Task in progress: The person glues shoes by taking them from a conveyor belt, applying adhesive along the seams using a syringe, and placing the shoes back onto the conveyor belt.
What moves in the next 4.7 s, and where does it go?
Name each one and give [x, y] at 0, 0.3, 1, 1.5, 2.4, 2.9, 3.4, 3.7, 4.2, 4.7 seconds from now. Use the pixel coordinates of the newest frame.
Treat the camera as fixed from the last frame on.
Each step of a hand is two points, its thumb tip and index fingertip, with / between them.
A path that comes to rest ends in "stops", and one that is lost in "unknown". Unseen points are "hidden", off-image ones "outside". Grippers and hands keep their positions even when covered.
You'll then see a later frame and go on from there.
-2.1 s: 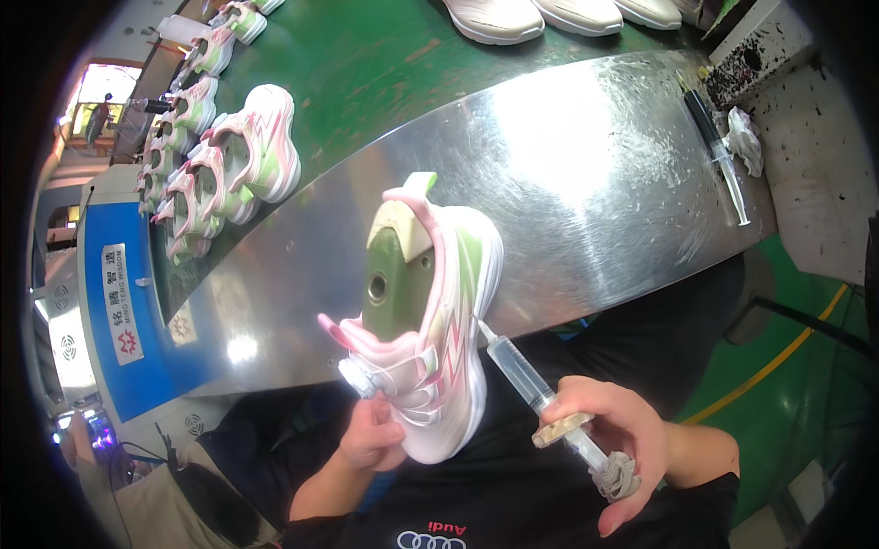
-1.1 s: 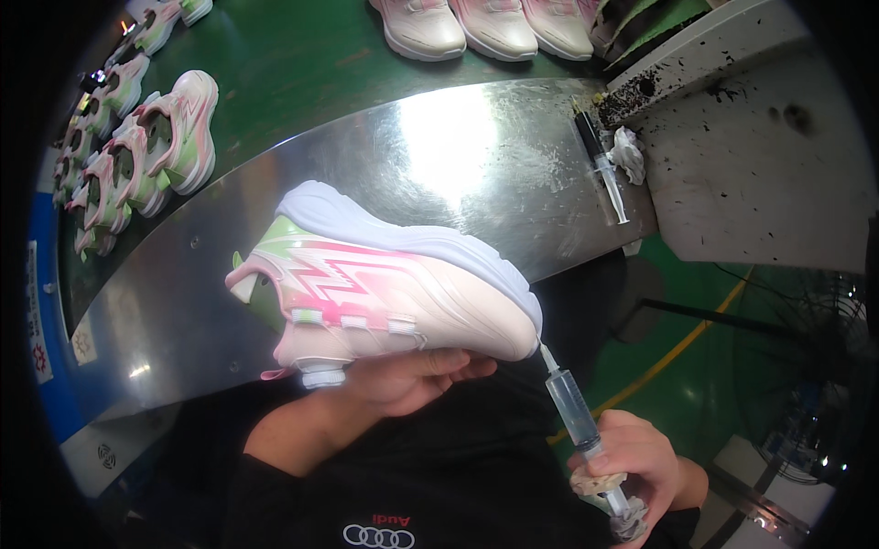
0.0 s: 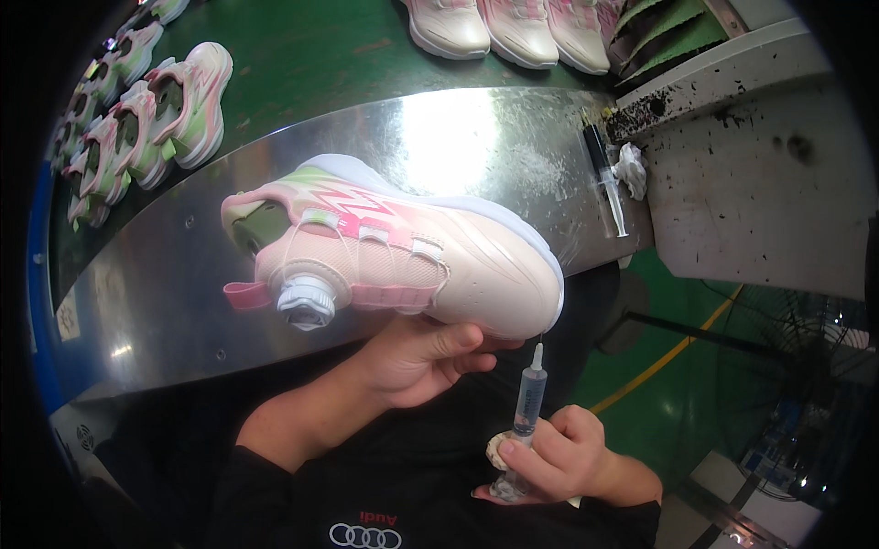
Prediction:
clear glue syringe: [523, 425] [522, 422] [547, 250] [525, 216] [521, 210] [559, 223] [568, 252] [570, 267] [514, 319] [490, 336]
pink and white sneaker: [398, 258] [400, 249] [345, 279] [418, 23] stops
pink and white sneaker: [192, 106] [192, 106] [192, 106] [192, 106] [218, 159] [261, 203] [312, 197] [259, 235] [222, 288] [210, 298]
left hand: [470, 329]/[498, 296] [464, 322]/[497, 288] [323, 401]/[344, 315] [299, 128]/[316, 104] [186, 231]/[145, 183] [201, 138]/[213, 131] [267, 109]/[288, 94] [238, 207]/[258, 126] [279, 299]/[284, 171] [282, 317]/[281, 183]
right hand: [492, 475]/[503, 444] [490, 470]/[501, 438] [497, 315]/[544, 242] [479, 272]/[526, 204] [471, 277]/[520, 205] [533, 288]/[557, 202] [572, 368]/[561, 226] [697, 438]/[588, 256] [759, 420]/[544, 318] [717, 461]/[523, 328]

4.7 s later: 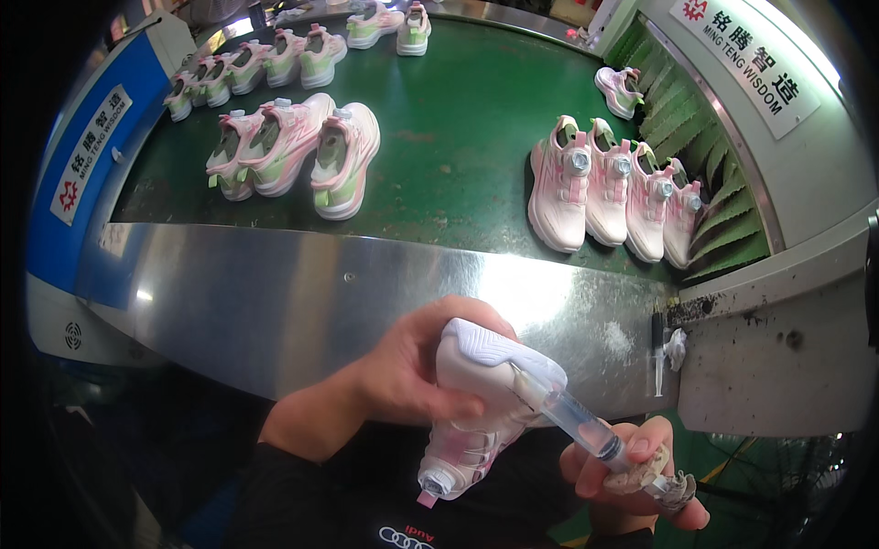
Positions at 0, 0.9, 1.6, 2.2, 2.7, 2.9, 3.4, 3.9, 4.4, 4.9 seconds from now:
clear glue syringe: [613, 452] [581, 433] [560, 465] [549, 469] [534, 456] [524, 449] [509, 455] [512, 474] [555, 525] [596, 541]
pink and white sneaker: [483, 405] [458, 365] [451, 339] [440, 338] [385, 349] [385, 353] [382, 389] [412, 403] [436, 410] [472, 408]
left hand: [478, 419]/[505, 332] [439, 327]/[456, 262] [422, 250]/[466, 251] [428, 237]/[465, 237] [332, 261]/[367, 276] [318, 318]/[343, 299] [317, 426]/[320, 381] [378, 494]/[388, 431] [436, 497]/[464, 448] [501, 474]/[523, 444]
right hand: [705, 515]/[638, 447] [647, 521]/[602, 435] [629, 530]/[570, 467] [607, 542]/[558, 471] [571, 540]/[536, 457] [544, 534]/[522, 446] [524, 543]/[510, 453] outside/[512, 477] outside/[557, 526] outside

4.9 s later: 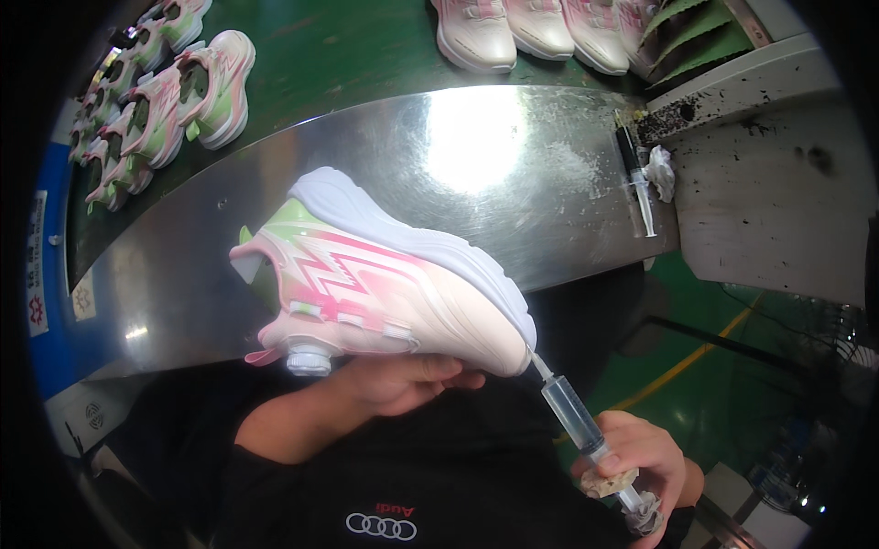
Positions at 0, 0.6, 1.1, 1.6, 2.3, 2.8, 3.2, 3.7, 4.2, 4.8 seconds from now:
clear glue syringe: [595, 447] [559, 432] [541, 420] [544, 426] [614, 310] [624, 413] [609, 447] [595, 442] [593, 449] [666, 375]
pink and white sneaker: [389, 285] [416, 262] [404, 250] [396, 255] [393, 306] [406, 298] [398, 295] [390, 297] [392, 302] [355, 320]
left hand: [451, 365]/[477, 319] [473, 328]/[502, 295] [475, 317]/[512, 293] [468, 318]/[511, 286] [429, 383]/[458, 338] [432, 373]/[461, 331] [430, 374]/[457, 336] [426, 377]/[455, 338] [428, 378]/[457, 342] [392, 397]/[431, 355]
right hand: outside/[599, 469] [530, 519]/[541, 455] [512, 478]/[519, 441] [510, 478]/[520, 442] [581, 401]/[615, 296] [671, 516]/[640, 419] [673, 516]/[622, 456] [663, 514]/[607, 454] [651, 526]/[607, 460] [670, 499]/[679, 376]

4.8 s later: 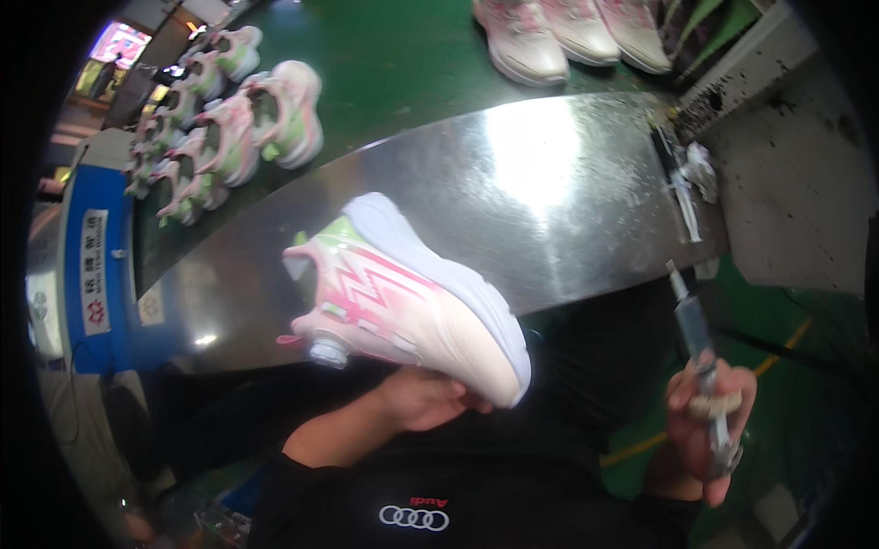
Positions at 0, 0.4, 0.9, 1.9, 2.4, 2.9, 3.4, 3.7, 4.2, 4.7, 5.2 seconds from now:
clear glue syringe: [706, 373] [660, 299] [631, 279] [648, 260] [698, 234] [666, 243] [662, 251] [615, 243] [555, 256] [538, 250] [569, 256]
pink and white sneaker: [409, 302] [380, 248] [462, 29] stops
pink and white sneaker: [288, 113] [288, 113] [288, 113] [317, 221] [363, 219] [426, 181] [433, 217] [424, 234] [414, 261] [400, 260] [405, 240]
left hand: [445, 385]/[485, 351] [352, 345]/[384, 282] [296, 177]/[289, 159] [312, 309]/[256, 250] [314, 154]/[325, 163] [390, 109]/[397, 103] [379, 176]/[401, 127] [383, 222]/[396, 147] [396, 271]/[398, 172] [392, 269]/[389, 168] [373, 238]/[379, 150]
right hand: [702, 509]/[718, 374] [689, 405]/[661, 282] [603, 372]/[625, 276] [660, 338]/[649, 239] [752, 257]/[708, 220] [684, 281]/[669, 212] [741, 355]/[662, 223] [773, 378]/[649, 232] [784, 326]/[574, 250] [767, 366]/[565, 218] [751, 375]/[585, 244]

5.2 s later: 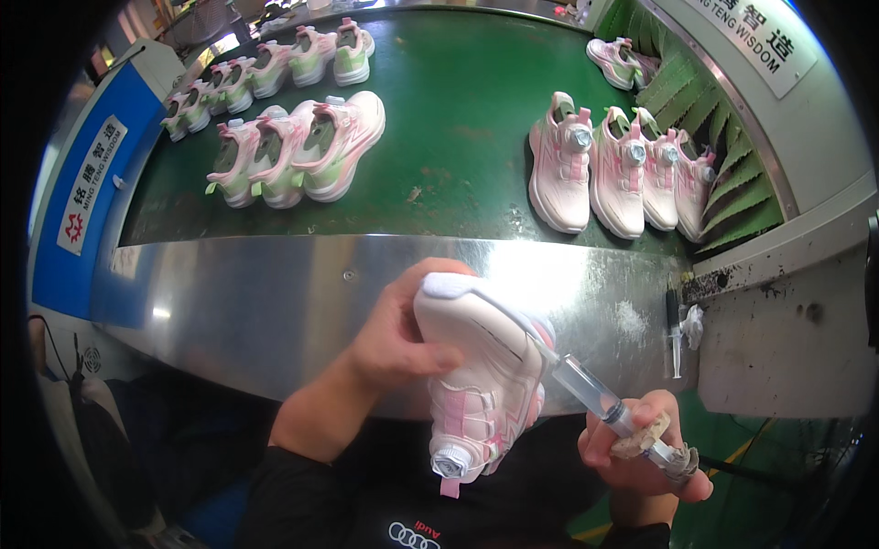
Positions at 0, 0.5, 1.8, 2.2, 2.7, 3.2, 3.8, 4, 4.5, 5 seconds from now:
clear glue syringe: [618, 416] [596, 417] [574, 462] [563, 455] [541, 438] [532, 452] [543, 495] [571, 517] [612, 532] [596, 524]
pink and white sneaker: [483, 373] [483, 347] [474, 339] [462, 347] [426, 358] [452, 398] [455, 402] [466, 401] [500, 400] [517, 392]
left hand: [457, 366]/[471, 276] [433, 306]/[458, 252] [413, 239]/[463, 237] [376, 253]/[419, 253] [299, 327]/[319, 316] [353, 451]/[353, 400] [424, 490]/[441, 432] [446, 489]/[477, 442] [516, 465]/[538, 416] [539, 440]/[558, 401]
right hand: [715, 490]/[634, 413] [673, 502]/[602, 412] [633, 531]/[580, 462] [605, 528]/[564, 452] [566, 520]/[540, 436] [547, 536]/[530, 450] outside/[536, 494] outside/[568, 519] outside/[610, 543] outside/[591, 541]

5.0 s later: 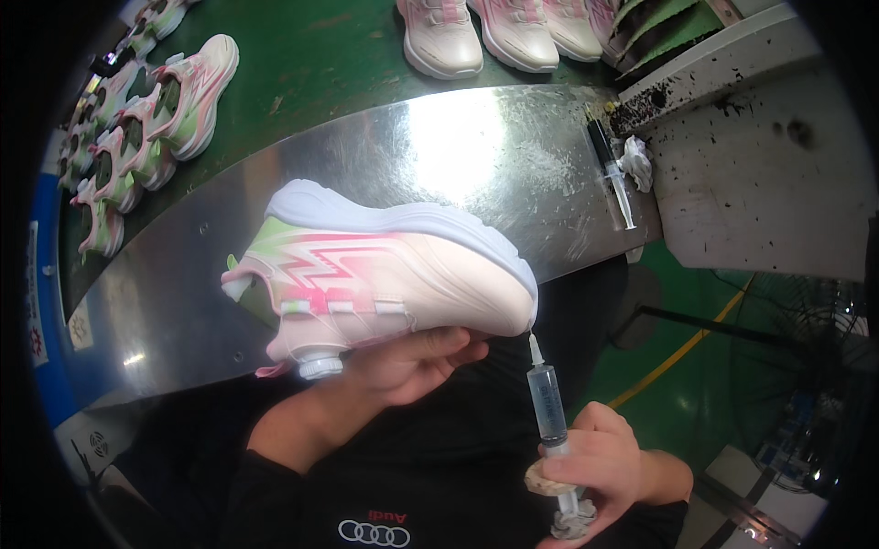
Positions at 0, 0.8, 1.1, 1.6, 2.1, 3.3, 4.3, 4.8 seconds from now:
clear glue syringe: [555, 439] [527, 419] [524, 418] [577, 422] [530, 211] [529, 210] [587, 263] [561, 289]
pink and white sneaker: [385, 277] [388, 253] [390, 254] [367, 272] [330, 139] [402, 17] stops
pink and white sneaker: [194, 97] [194, 97] [194, 97] [194, 97] [194, 97] [206, 161] [316, 202] [338, 270]
left hand: [451, 335]/[468, 278] [457, 318]/[491, 292] [460, 317]/[494, 288] [420, 351]/[458, 310] [307, 225]/[330, 182] [169, 220]/[139, 167] [266, 111]/[282, 99] [299, 257]/[300, 159]
right hand: outside/[544, 470] [492, 480]/[506, 442] [495, 472]/[504, 439] [512, 486]/[554, 447] [483, 283]/[523, 209] [480, 275]/[526, 201] [594, 341]/[581, 231] [754, 389]/[592, 291]

